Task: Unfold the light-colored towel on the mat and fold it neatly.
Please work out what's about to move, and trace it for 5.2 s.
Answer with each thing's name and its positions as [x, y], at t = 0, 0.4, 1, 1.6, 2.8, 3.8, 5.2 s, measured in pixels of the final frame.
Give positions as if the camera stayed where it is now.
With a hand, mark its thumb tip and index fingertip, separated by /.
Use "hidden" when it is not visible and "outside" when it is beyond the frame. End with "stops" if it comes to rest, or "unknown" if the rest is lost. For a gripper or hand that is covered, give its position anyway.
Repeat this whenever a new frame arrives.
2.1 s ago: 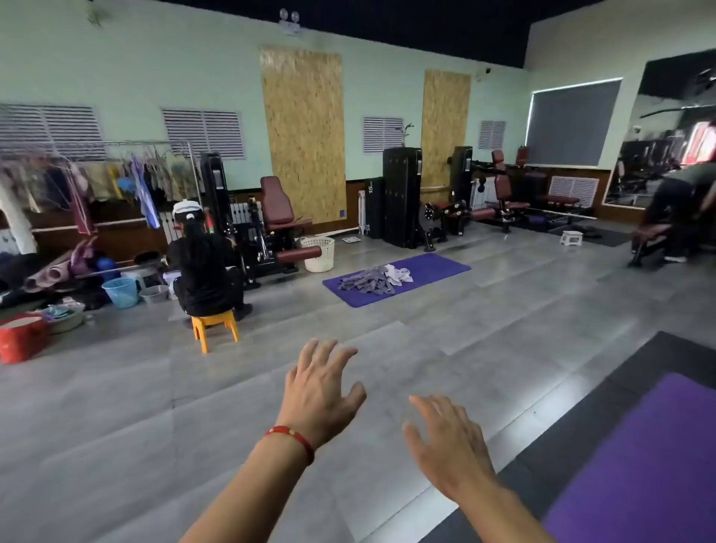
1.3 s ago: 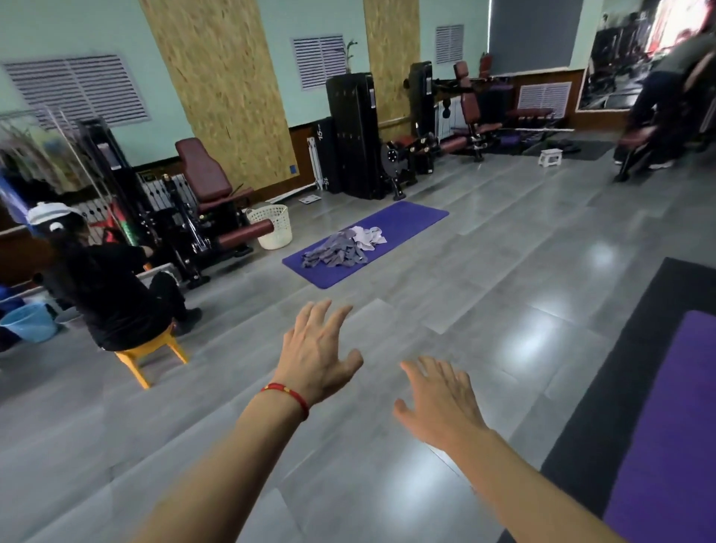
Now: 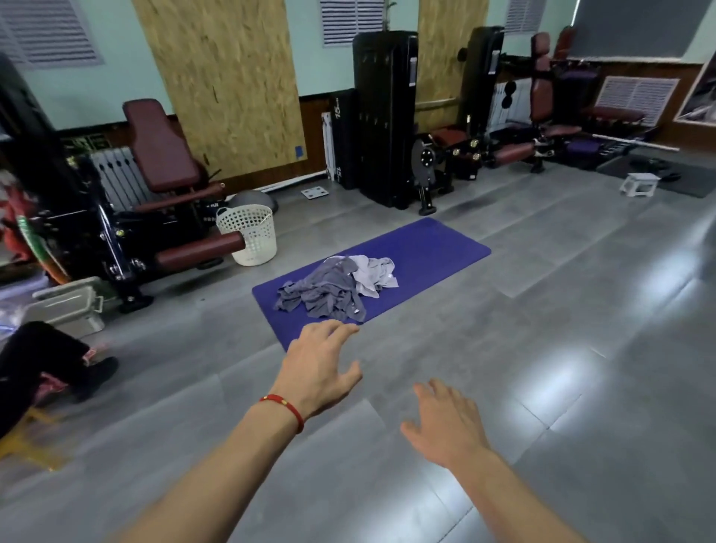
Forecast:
light grey towel with logo: [377, 275] [377, 275] [377, 275] [377, 275] [379, 271] [406, 258] [394, 258]
pile of mostly dark grey towels: [322, 290] [322, 290] [322, 290] [322, 290] [322, 290] [322, 290] [341, 277]
left hand: [360, 364]/[356, 331] [390, 260]/[381, 247] [414, 206]/[408, 199] [414, 182]/[400, 180] [384, 269]/[377, 262] [393, 274]/[393, 268] [339, 280]/[332, 269]
right hand: [403, 416]/[415, 385] [415, 292]/[422, 275] [436, 228]/[438, 221] [433, 190]/[428, 181] [381, 267]/[376, 259] [410, 266]/[399, 258] [375, 274]/[367, 271]

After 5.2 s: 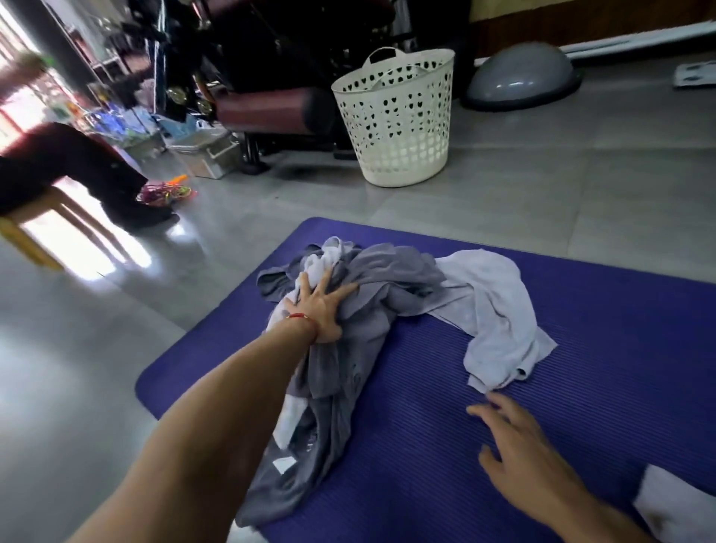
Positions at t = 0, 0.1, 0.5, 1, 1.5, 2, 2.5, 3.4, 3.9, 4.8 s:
light grey towel with logo: [680, 506] [680, 506] outside outside outside outside outside outside outside outside
pile of mostly dark grey towels: [336, 330] [336, 332] [340, 324] [491, 341] stops
left hand: [335, 332]/[358, 285] [359, 332]/[371, 285] [438, 348]/[448, 292] outside [700, 480]/[709, 468] [691, 501]/outside [713, 473]/[705, 470] outside outside unknown
right hand: [475, 440]/[463, 397] [486, 442]/[475, 399] outside/[690, 491] outside outside outside outside unknown

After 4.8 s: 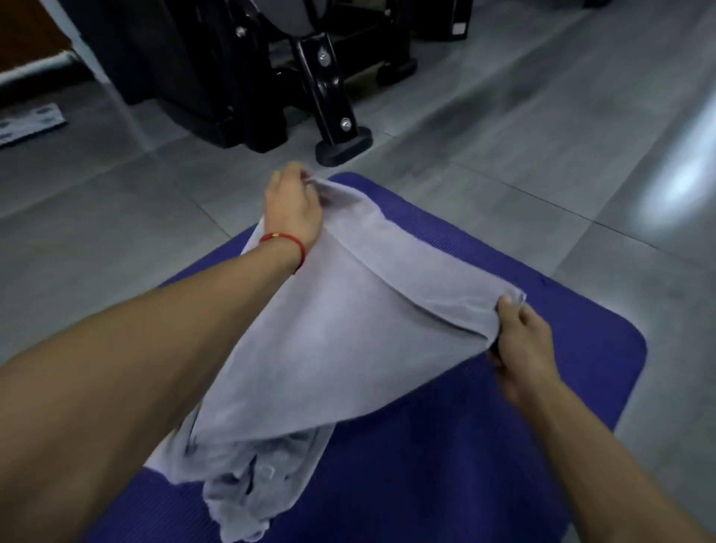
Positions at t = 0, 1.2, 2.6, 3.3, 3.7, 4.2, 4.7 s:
light grey towel with logo: [341, 341] [273, 402] [252, 535] [230, 539] outside [236, 489] [253, 466]
left hand: [303, 191]/[306, 182] outside outside outside outside outside outside
right hand: [505, 297]/[488, 311] outside outside outside outside outside [383, 512]/[349, 486]

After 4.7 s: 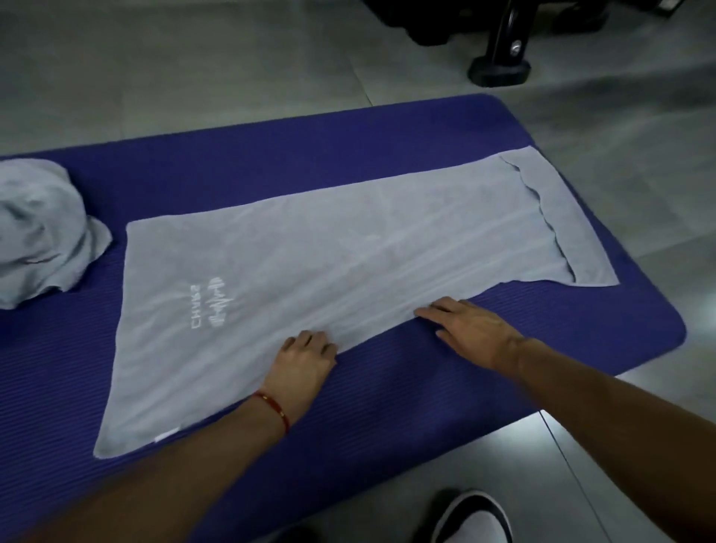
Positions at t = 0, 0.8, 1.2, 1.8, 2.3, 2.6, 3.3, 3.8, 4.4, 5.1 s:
light grey towel with logo: [352, 263] [350, 276] [367, 257] [414, 260] [421, 256] [410, 255] [421, 251] [426, 250] [426, 250] [360, 281]
left hand: [321, 365]/[320, 364] [333, 388]/[342, 386] [395, 324]/[408, 307] [438, 255]/[449, 230] [430, 216]/[430, 192] [428, 216]/[429, 185] [425, 214]/[425, 186] [422, 218]/[424, 189] [357, 263]/[360, 235] [117, 414]/[93, 407]
right hand: [436, 329]/[416, 306] [467, 350]/[445, 339] [568, 292]/[574, 300] [620, 281]/[616, 294] [584, 272]/[609, 267] [508, 209]/[526, 194] [495, 152]/[497, 150] [484, 166]/[506, 152] [379, 338]/[401, 314] [136, 477]/[140, 433]

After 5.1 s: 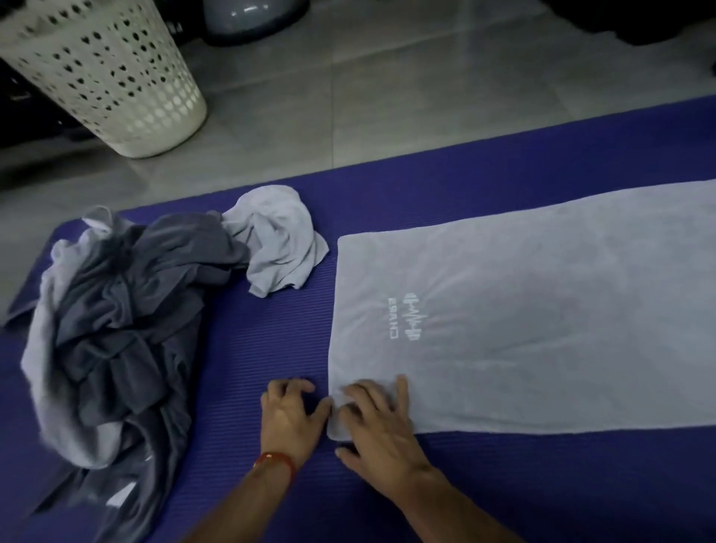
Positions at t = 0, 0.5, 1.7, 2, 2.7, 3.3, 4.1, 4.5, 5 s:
light grey towel with logo: [582, 319] [599, 323] [656, 301] [711, 308] outside outside outside [657, 88] [535, 119]
left hand: [328, 402]/[310, 391] [327, 343]/[333, 332] [472, 179]/[481, 172] [626, 107]/[633, 114] outside outside outside outside outside
right hand: [342, 465]/[344, 424] [382, 385]/[384, 386] outside outside outside outside outside outside outside

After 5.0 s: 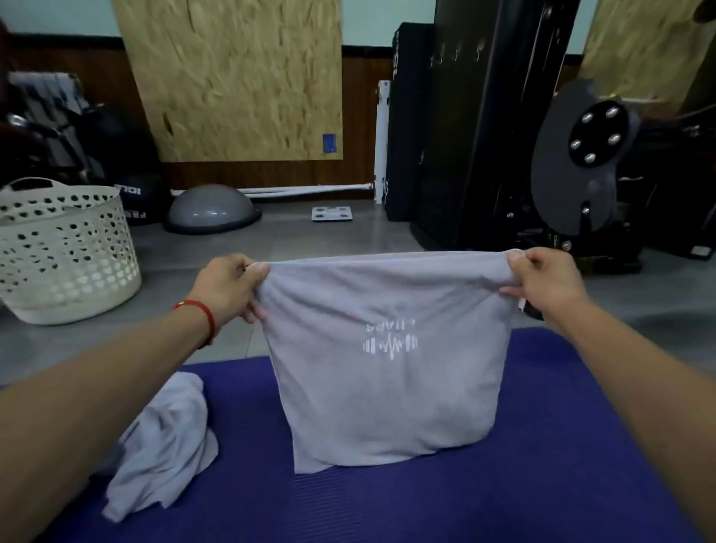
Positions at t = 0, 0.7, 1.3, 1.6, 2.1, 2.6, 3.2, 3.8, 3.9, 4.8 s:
light grey towel with logo: [389, 358] [401, 378] outside outside outside [401, 538] outside stops
left hand: [263, 265]/[260, 282] [280, 372]/[281, 383] outside outside [311, 422]/[299, 433] [298, 416]/[295, 419] [341, 468]/[335, 436] outside outside outside
right hand: [512, 253]/[507, 265] [513, 358]/[513, 368] outside outside [452, 425]/[471, 426] [461, 400]/[467, 399] [433, 480]/[437, 440] outside outside outside

